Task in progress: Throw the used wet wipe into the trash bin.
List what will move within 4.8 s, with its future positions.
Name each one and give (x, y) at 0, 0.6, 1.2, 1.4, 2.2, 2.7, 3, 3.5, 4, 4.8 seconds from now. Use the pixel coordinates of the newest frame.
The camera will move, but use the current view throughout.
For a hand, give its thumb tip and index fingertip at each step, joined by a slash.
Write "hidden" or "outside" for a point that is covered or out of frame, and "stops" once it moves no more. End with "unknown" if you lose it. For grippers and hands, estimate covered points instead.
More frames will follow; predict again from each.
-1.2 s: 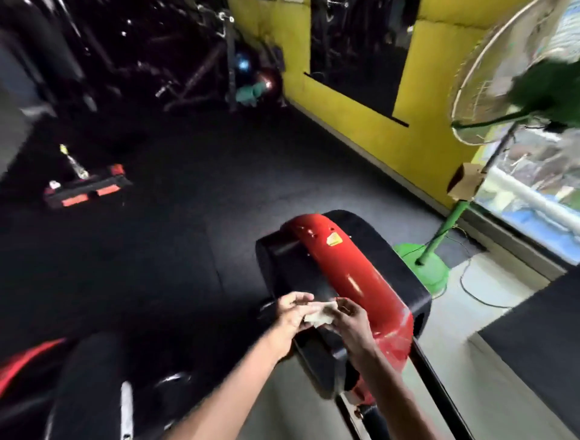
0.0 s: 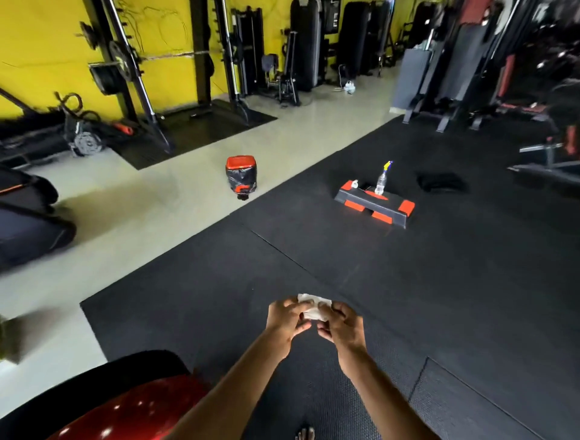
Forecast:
white wet wipe: (314, 306) (297, 182) (264, 136) (255, 125) (238, 111) (229, 113) (227, 115) (228, 121) (233, 134) (238, 151)
left hand: (311, 306)/(311, 303) (294, 185)/(294, 185) (263, 137)/(263, 140) (253, 126)/(253, 128) (235, 113)/(234, 115) (226, 113)/(225, 115) (224, 116)/(224, 117) (227, 121)/(226, 124) (231, 136)/(230, 137) (236, 152)/(235, 151)
right hand: (321, 306)/(321, 309) (301, 180)/(301, 182) (268, 138)/(268, 138) (259, 128)/(259, 127) (241, 113)/(241, 113) (232, 115)/(232, 116) (231, 118)/(230, 118) (232, 124)/(231, 124) (236, 137)/(237, 137) (243, 155)/(244, 158)

